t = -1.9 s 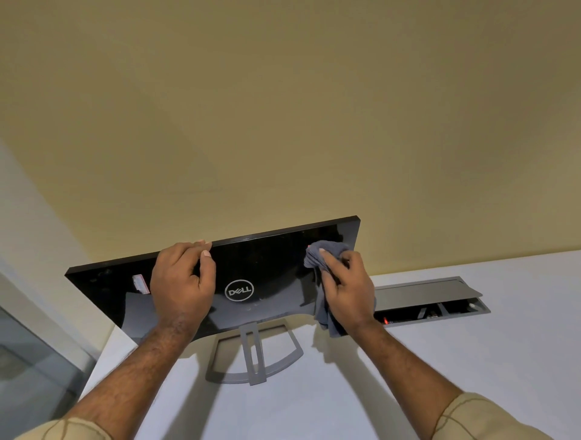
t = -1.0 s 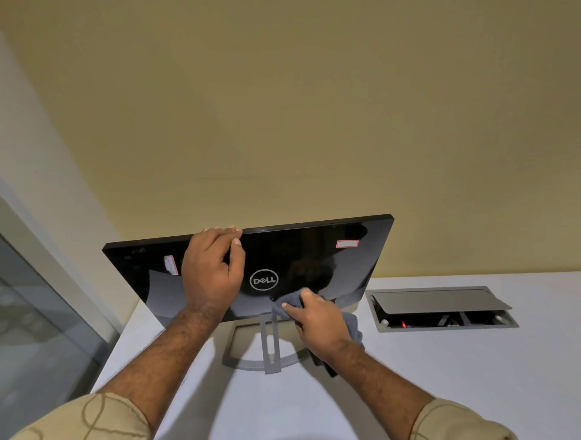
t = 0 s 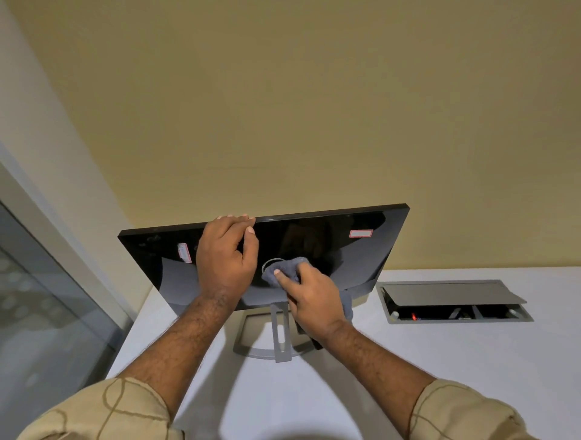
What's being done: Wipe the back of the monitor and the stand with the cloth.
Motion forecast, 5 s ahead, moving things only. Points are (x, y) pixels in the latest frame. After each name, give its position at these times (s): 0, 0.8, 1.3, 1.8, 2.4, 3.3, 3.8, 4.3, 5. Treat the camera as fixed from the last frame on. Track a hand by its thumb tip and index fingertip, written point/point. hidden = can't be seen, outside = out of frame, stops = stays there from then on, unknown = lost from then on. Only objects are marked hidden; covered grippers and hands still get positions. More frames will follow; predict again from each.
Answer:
blue-grey cloth: (295, 283) (332, 290) (371, 290) (377, 295) (368, 308) (348, 325) (351, 316) (342, 341) (310, 346)
right hand: (289, 295)/(278, 271) (324, 297)/(314, 283) (386, 265)/(389, 252) (386, 269)/(386, 257) (381, 280)/(383, 275) (355, 297)/(358, 288) (368, 294)/(365, 290) (352, 313)/(349, 308) (314, 314)/(314, 317)

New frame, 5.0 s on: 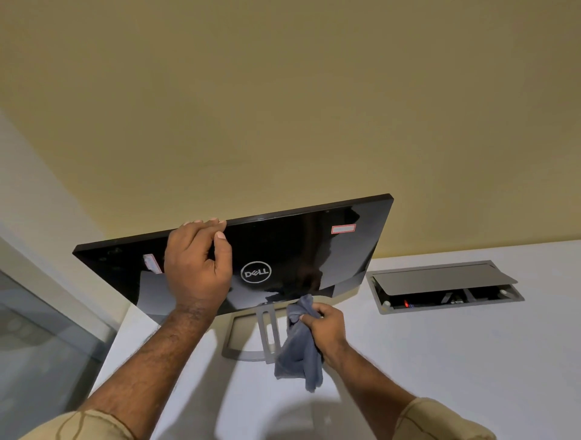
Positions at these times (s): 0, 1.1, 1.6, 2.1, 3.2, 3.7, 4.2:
black Dell monitor: (247, 265) (244, 267) (244, 265) (241, 267) (210, 278) (209, 277) (195, 280)
blue-grey cloth: (299, 346) (322, 330) (326, 327) (311, 349) (224, 293) (178, 280) (127, 286)
left hand: (215, 231)/(221, 225) (216, 234)/(221, 224) (215, 233)/(221, 224) (215, 235)/(221, 225) (201, 244)/(203, 222) (44, 265)/(75, 252) (11, 263)/(84, 254)
right hand: (301, 312)/(302, 315) (335, 303)/(334, 301) (337, 303)/(339, 298) (315, 316)/(307, 312) (234, 260)/(227, 231) (184, 257)/(184, 221) (127, 260)/(123, 223)

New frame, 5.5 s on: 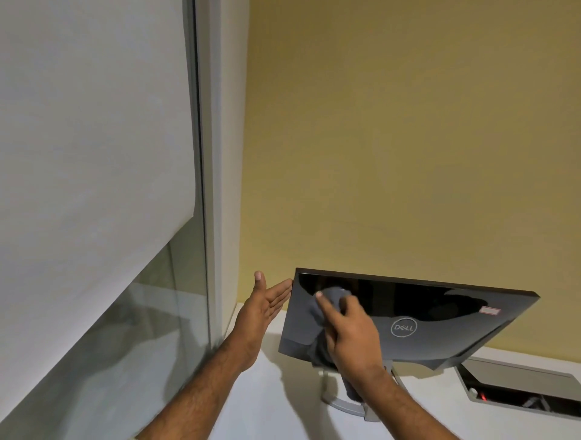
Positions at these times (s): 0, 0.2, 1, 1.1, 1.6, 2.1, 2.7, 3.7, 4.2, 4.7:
blue-grey cloth: (325, 322) (330, 316) (354, 353) (357, 349) (359, 356) (350, 357) (339, 359) (354, 317) (370, 361) (384, 350)
left hand: (260, 274)/(294, 279) (265, 275)/(296, 278) (285, 278)/(298, 280) (290, 271)/(295, 273) (314, 276)/(319, 273) stops
right hand: (326, 322)/(322, 291) (337, 312)/(335, 281) (355, 380)/(338, 335) (355, 374)/(347, 321) (343, 376)/(325, 346) (319, 373)/(304, 347) (301, 372)/(291, 350) (353, 309)/(355, 311) (371, 356)/(367, 349) (407, 350)/(410, 336)

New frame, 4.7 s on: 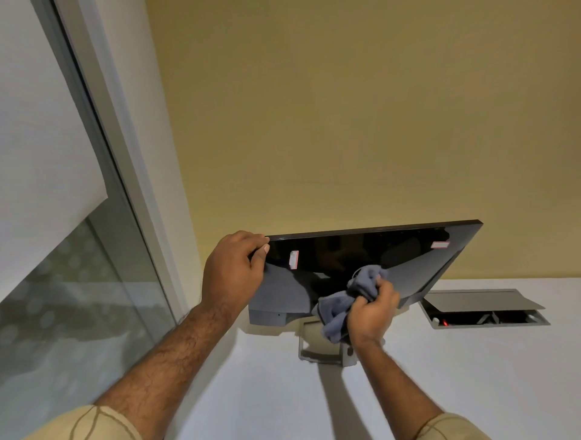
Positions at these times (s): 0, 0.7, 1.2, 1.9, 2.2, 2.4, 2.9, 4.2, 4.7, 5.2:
blue-grey cloth: (347, 302) (353, 257) (342, 338) (286, 333) (272, 350) (281, 356) (263, 337) (244, 366) (286, 335) (265, 350)
left hand: (261, 246)/(266, 240) (270, 249)/(269, 239) (281, 256)/(278, 240) (278, 261)/(279, 238) (278, 260)/(279, 237) (275, 260)/(278, 237) (275, 259)/(278, 238) (255, 264)/(276, 238) stops
right hand: (368, 298)/(369, 284) (361, 272)/(362, 234) (354, 320)/(355, 301) (303, 321)/(300, 320) (285, 331)/(285, 334) (298, 331)/(294, 333) (274, 329)/(283, 328) (251, 336)/(249, 332) (303, 333)/(299, 336) (280, 341)/(278, 337)

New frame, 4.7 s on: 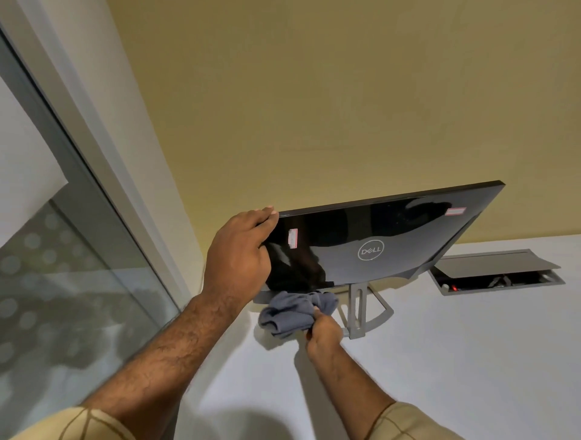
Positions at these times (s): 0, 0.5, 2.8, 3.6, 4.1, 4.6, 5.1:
black Dell monitor: (362, 245) (366, 246) (363, 243) (368, 242) (378, 241) stops
blue-grey cloth: (292, 312) (272, 329) (300, 343) (355, 351) (390, 325) (386, 307) (411, 331)
left hand: (250, 245)/(271, 213) (250, 248)/(272, 213) (255, 251)/(271, 213) (260, 245)/(272, 214) (274, 232)/(276, 214) stops
right hand: (309, 310)/(306, 312) (286, 319)/(284, 315) (304, 323)/(299, 308) (376, 401)/(352, 363) (386, 350)/(372, 316) (385, 324)/(375, 298) (400, 320)/(401, 319)

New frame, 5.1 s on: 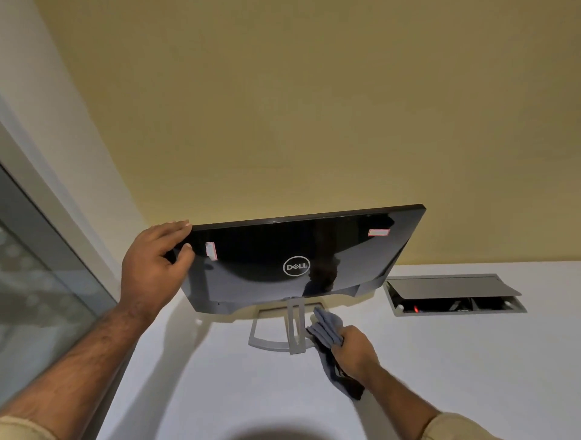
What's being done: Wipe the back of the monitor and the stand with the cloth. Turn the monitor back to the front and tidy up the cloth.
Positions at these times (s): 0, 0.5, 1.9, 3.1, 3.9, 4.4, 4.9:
black Dell monitor: (294, 259) (292, 264) (271, 276) (287, 288) (281, 297) (269, 312) (279, 306)
blue-grey cloth: (332, 349) (315, 413) (269, 432) stops
left hand: (186, 246)/(190, 228) (185, 249)/(190, 228) (205, 250)/(190, 267) (296, 229)/(335, 230) (276, 227)/(317, 238) (254, 236)/(283, 241) (270, 226)/(277, 227)
right hand: (333, 338)/(336, 337) (306, 412)/(313, 373) (287, 219)/(324, 211) (278, 252)/(298, 245) (271, 265)/(288, 264) (269, 282)/(276, 276) (286, 272)/(270, 255)

